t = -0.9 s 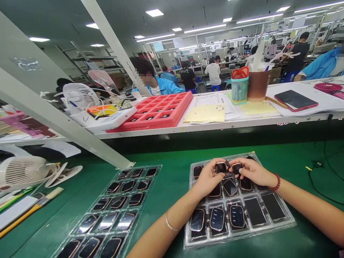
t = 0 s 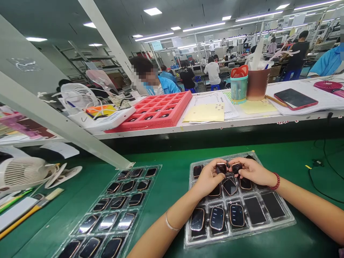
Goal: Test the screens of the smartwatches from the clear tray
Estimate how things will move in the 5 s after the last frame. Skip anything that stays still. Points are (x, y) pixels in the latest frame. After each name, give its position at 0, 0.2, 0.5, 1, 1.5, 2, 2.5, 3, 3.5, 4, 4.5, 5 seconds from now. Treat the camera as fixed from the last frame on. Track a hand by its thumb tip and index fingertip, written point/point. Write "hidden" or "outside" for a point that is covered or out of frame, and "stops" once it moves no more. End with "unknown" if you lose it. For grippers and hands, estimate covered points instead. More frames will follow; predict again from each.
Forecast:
left hand: (225, 176)/(227, 164) (226, 176)/(227, 163) (226, 174)/(227, 164) (221, 177)/(226, 161) (225, 172)/(226, 162) (223, 172)/(225, 161) (227, 171)/(226, 162) (226, 167)/(227, 168) (227, 171)/(227, 164) (226, 174)/(226, 164) (227, 170)/(224, 166) (225, 166)/(224, 168)
right hand: (238, 173)/(229, 165) (239, 175)/(228, 166) (238, 174)/(229, 166) (238, 171)/(230, 161) (238, 171)/(229, 165) (238, 173)/(228, 163) (236, 171)/(229, 166) (237, 168)/(232, 171) (235, 173)/(232, 169) (238, 175)/(231, 165) (236, 173)/(230, 167) (236, 173)/(232, 172)

